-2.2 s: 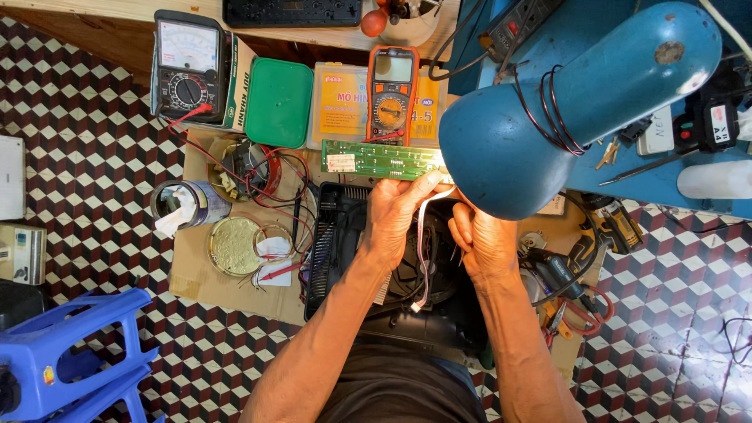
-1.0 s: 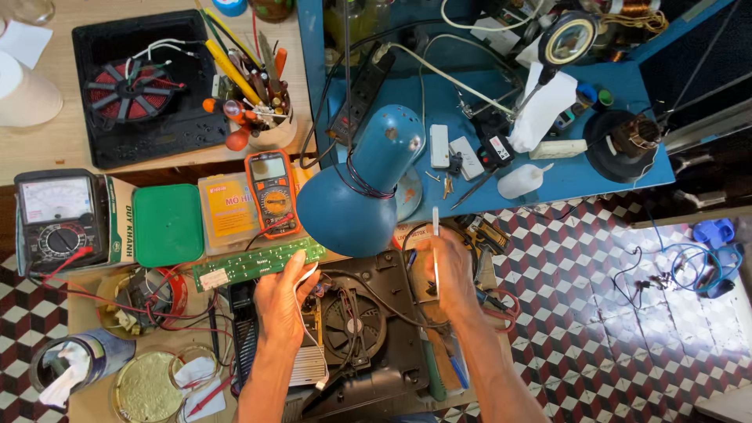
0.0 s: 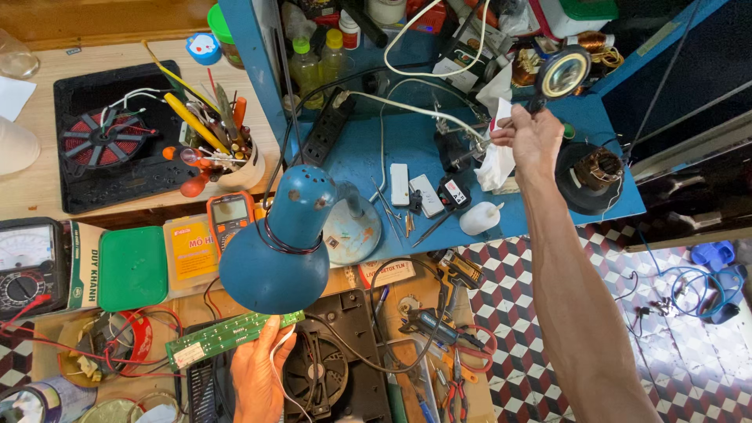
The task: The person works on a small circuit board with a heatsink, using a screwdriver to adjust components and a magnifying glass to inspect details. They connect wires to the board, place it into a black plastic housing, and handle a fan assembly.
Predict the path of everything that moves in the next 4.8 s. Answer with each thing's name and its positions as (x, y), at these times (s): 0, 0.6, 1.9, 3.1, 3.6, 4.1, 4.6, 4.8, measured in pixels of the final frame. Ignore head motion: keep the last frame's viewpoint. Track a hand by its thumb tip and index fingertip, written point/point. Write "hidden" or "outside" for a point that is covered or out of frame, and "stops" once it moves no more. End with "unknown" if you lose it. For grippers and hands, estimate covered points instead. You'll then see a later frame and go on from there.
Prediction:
long green and orange circuit board with ribbon cable: (235, 335) (234, 339) (229, 357) (223, 355) (244, 329) (276, 322) (249, 331) (247, 329)
magnifying glass with clip stand: (564, 73) (483, 93) (414, 98) (410, 70) (462, 215) (280, 403) (336, 340) (333, 326)
white plastic bag: (497, 147) (458, 92) (454, 53) (454, 53) hidden hidden hidden hidden
white jar with red label: (502, 120) (478, 116) hidden (412, 139) stops
left hand: (271, 321)/(274, 310) (273, 325)/(273, 319) (266, 349)/(272, 340) (259, 346)/(262, 337) (276, 325)/(289, 321) (294, 326)/(307, 323) (274, 330)/(291, 323) (269, 325)/(291, 321)
right hand: (515, 106)/(510, 115) (501, 100)/(496, 105) (404, 141)/(415, 142) (418, 106)/(418, 122) (488, 268)/(483, 277) outside (350, 378)/(357, 393) (368, 363)/(360, 352)

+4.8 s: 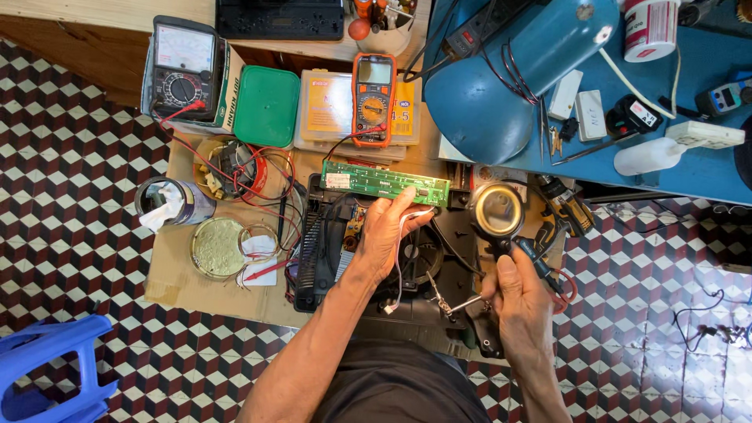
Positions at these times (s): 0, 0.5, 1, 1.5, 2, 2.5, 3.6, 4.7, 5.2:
magnifying glass with clip stand: (497, 210) (443, 195) (433, 186) stops
right hand: (506, 260)/(491, 248) (444, 244)/(446, 224) (432, 238)/(435, 214) (433, 239)/(441, 208) stops

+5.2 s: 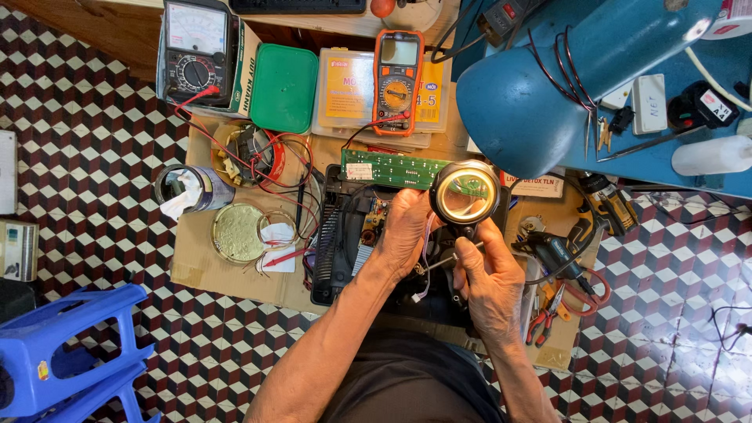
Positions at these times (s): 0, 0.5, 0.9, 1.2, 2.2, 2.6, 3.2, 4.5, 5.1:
long green and orange circuit board with ribbon cable: (405, 172) (375, 170) (402, 178) (436, 194) (429, 209) (424, 218) (413, 240) (377, 254) (387, 246)
magnifying glass with clip stand: (465, 194) (454, 209) outside outside outside stops
left hand: (441, 186)/(458, 182) (404, 177)/(413, 178) (435, 191)/(444, 187) (466, 208)/(472, 211) (454, 213)/(470, 207) (449, 226)/(465, 222) (428, 255)/(448, 257) (430, 264)/(436, 265) (422, 265)/(433, 270)
right hand: (460, 245)/(469, 213) (452, 260)/(463, 230) (731, 340)/(705, 334) outside (688, 210)/(663, 214) (492, 238)/(476, 227) (473, 266)/(463, 262) (435, 295)/(427, 291) (439, 283)/(434, 282)

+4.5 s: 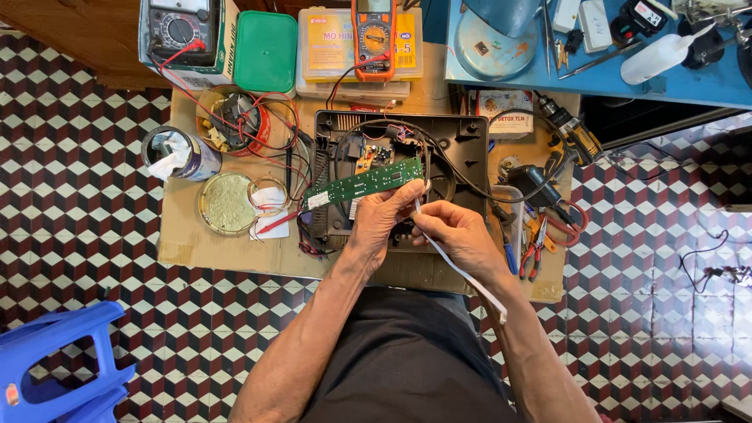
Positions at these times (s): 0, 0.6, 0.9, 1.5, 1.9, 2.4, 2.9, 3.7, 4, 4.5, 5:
long green and orange circuit board with ribbon cable: (364, 184) (373, 180) (391, 184) (387, 201) (366, 206) (361, 206) (348, 164) (473, 145) (455, 165) (433, 185) (435, 188)
yellow circuit board with heatsink: (371, 165) (371, 165) (371, 165) (371, 165) (371, 165) (371, 165) (371, 165) (371, 165) (371, 165) (376, 191) (377, 193)
left hand: (413, 186)/(419, 190) (406, 190)/(417, 198) (407, 188)/(413, 195) (385, 200)/(391, 204) (368, 219)/(376, 221) (346, 210)/(355, 211) (350, 177)/(354, 188) (485, 171)/(489, 182) (454, 178)/(467, 187) (392, 218)/(391, 226) (379, 210)/(357, 201)
right hand: (421, 215)/(413, 217) (424, 210)/(419, 214) (421, 213)/(419, 216) (414, 217)/(413, 207) (403, 229)/(400, 218) (386, 256)/(378, 243) (430, 252)/(424, 227) (661, 278)/(670, 282) (573, 245)/(578, 234) (507, 214)/(501, 196) (505, 234)/(509, 217)

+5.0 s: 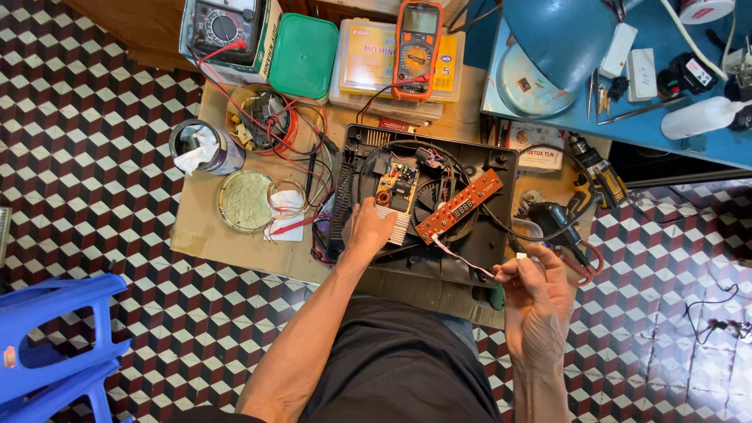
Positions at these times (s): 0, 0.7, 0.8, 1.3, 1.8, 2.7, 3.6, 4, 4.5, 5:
long green and orange circuit board with ribbon cable: (459, 207) (459, 210) (463, 213) (467, 201) (477, 175) (471, 201) stops
yellow circuit board with heatsink: (396, 200) (374, 202) (365, 208) (420, 224) (451, 205) (452, 192) (450, 191) stops
black cooling fan: (443, 200) (436, 209) (435, 209) (427, 183) (442, 163) (440, 150) (433, 153) stops
left hand: (395, 216)/(373, 204) (377, 201)/(363, 205) (367, 208)/(350, 210) (405, 229)/(407, 212) (439, 205)/(447, 186) (445, 186)/(448, 182) (446, 180)/(448, 186) stops
right hand: (525, 264)/(532, 247) (526, 265)/(525, 251) (525, 264)/(525, 250) (505, 238)/(505, 224) (501, 188)/(497, 179) (496, 173)/(491, 168) (492, 173)/(486, 169) stops

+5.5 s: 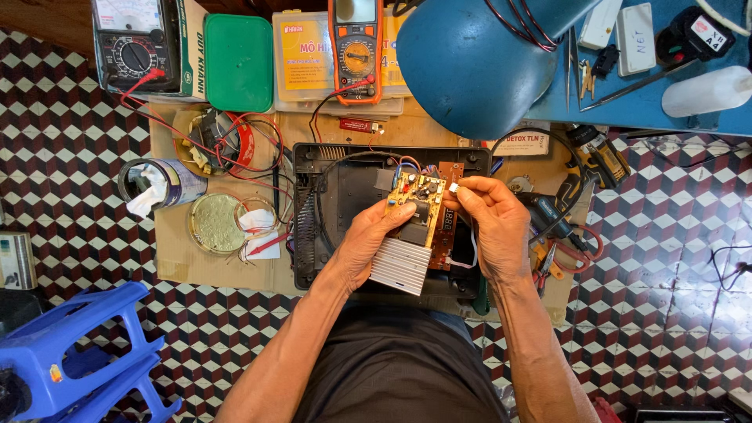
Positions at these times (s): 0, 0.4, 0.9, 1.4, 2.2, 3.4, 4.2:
left hand: (409, 205)/(423, 202) (412, 209)/(420, 206) (411, 207)/(420, 205) (417, 213)/(419, 208) (425, 219)/(422, 210) stops
right hand: (464, 192)/(459, 182) (456, 195)/(454, 184) (457, 194)/(454, 185) (451, 195)/(451, 187) (445, 189)/(451, 185) (446, 194)/(446, 196) (446, 192)/(448, 195)

